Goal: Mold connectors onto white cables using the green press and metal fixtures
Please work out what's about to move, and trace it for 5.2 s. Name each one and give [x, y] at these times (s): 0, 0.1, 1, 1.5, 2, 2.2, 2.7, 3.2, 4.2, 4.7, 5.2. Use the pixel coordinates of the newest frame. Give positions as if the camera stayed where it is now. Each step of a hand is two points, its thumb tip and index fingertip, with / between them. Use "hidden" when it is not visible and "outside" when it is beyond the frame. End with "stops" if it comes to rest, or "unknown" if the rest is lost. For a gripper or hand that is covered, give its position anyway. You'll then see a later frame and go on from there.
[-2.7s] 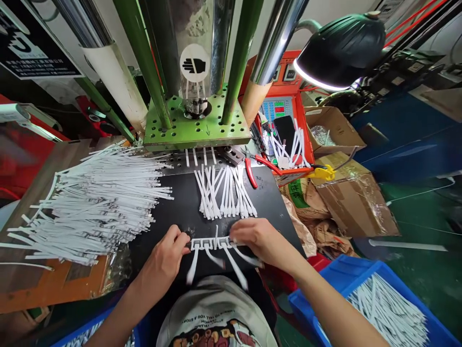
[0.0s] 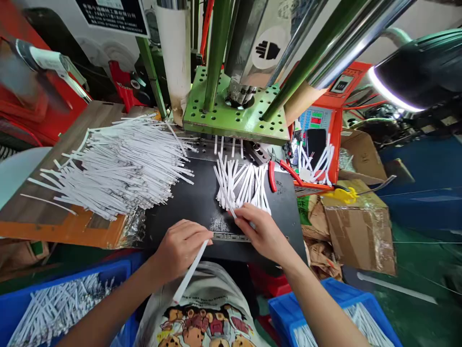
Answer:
slotted metal fixture bar: [230, 237] [228, 235] [226, 236] [226, 236] [231, 236] [232, 234] [255, 231] stops
slotted metal fixture bar: hidden hidden hidden hidden hidden [235, 118] hidden hidden [235, 213] stops
set of four white cables: [228, 147] [228, 147] [228, 147] [228, 147] [228, 147] [228, 147] [228, 147] [234, 132] [244, 192] [249, 194] [249, 194]
set of four white cables: [192, 270] [206, 247] [242, 255] [242, 255] [232, 255] [242, 257] [257, 260] [257, 260] [257, 260] [238, 173] [231, 138]
left hand: [208, 240]/[214, 237] [215, 239]/[219, 238] [188, 180]/[188, 185] [186, 213]/[200, 208] [210, 237]/[214, 237] [210, 238]/[215, 238] [208, 131]/[214, 121] [214, 123]/[217, 116] [192, 215]/[205, 211] unknown
right hand: [236, 215]/[234, 222] [244, 229]/[242, 235] [229, 203]/[220, 207] [204, 173]/[200, 174] [249, 244]/[243, 242] [249, 247]/[241, 244] [262, 127]/[255, 130] [261, 121]/[251, 121] [274, 234]/[262, 221] unknown

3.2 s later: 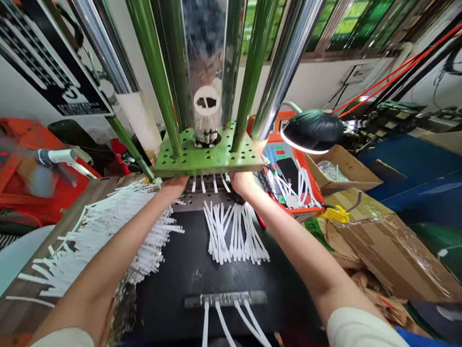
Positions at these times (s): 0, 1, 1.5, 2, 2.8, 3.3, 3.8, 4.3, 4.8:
slotted metal fixture bar: hidden [222, 270] [225, 273] [225, 273] [225, 273] [225, 273] [225, 273] [224, 280] [219, 293]
set of four white cables: [210, 183] [225, 244] [227, 247] [227, 247] [227, 247] [227, 247] [227, 247] [245, 334] [222, 307]
set of four white cables: [232, 325] [232, 325] [215, 223] [209, 189] [208, 195] stops
left hand: [193, 179]/[195, 172] [179, 283]/[191, 275] unknown
right hand: [230, 169]/[224, 169] [267, 287]/[249, 275] unknown

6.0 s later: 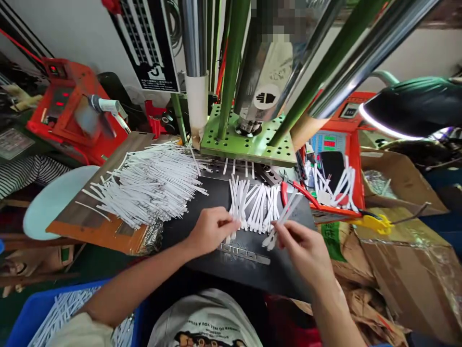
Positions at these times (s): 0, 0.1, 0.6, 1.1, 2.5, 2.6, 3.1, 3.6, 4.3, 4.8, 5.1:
slotted metal fixture bar: [242, 254] [242, 254] [242, 254] [242, 254] [242, 254] [242, 254] [230, 249] [240, 254] stops
set of four white cables: [283, 220] [284, 205] hidden hidden hidden hidden hidden hidden hidden hidden hidden
set of four white cables: hidden hidden hidden [189, 270] [247, 269] [247, 269] [232, 266] [237, 271] [233, 265] [234, 264] [238, 263]
left hand: [239, 222]/[232, 233] [242, 208]/[231, 219] [206, 200]/[206, 203] [202, 234]/[215, 231] [173, 197]/[171, 199] [181, 199]/[180, 202] [212, 231]/[220, 231] [217, 244]/[224, 248] [217, 249]/[223, 247] [218, 249]/[224, 250] [210, 205]/[218, 201]
right hand: [273, 227]/[277, 242] [275, 214]/[282, 229] [214, 181]/[213, 178] [233, 224]/[234, 230] [214, 197]/[209, 197] [229, 209]/[224, 210] [255, 263]/[247, 260] [290, 235]/[279, 233] [323, 176]/[341, 173] [327, 173]/[347, 171] [309, 173]/[306, 172]

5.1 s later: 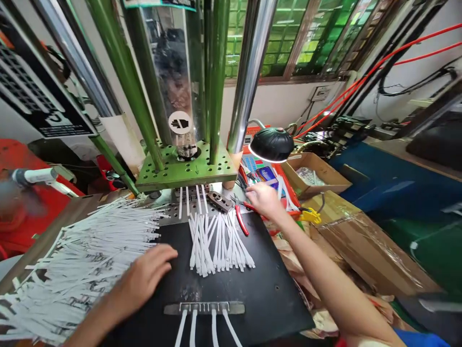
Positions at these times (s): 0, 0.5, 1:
set of four white cables: [193, 200] [193, 200] [180, 211]
left hand: [167, 261]/[176, 252] [179, 178]/[179, 177] unknown

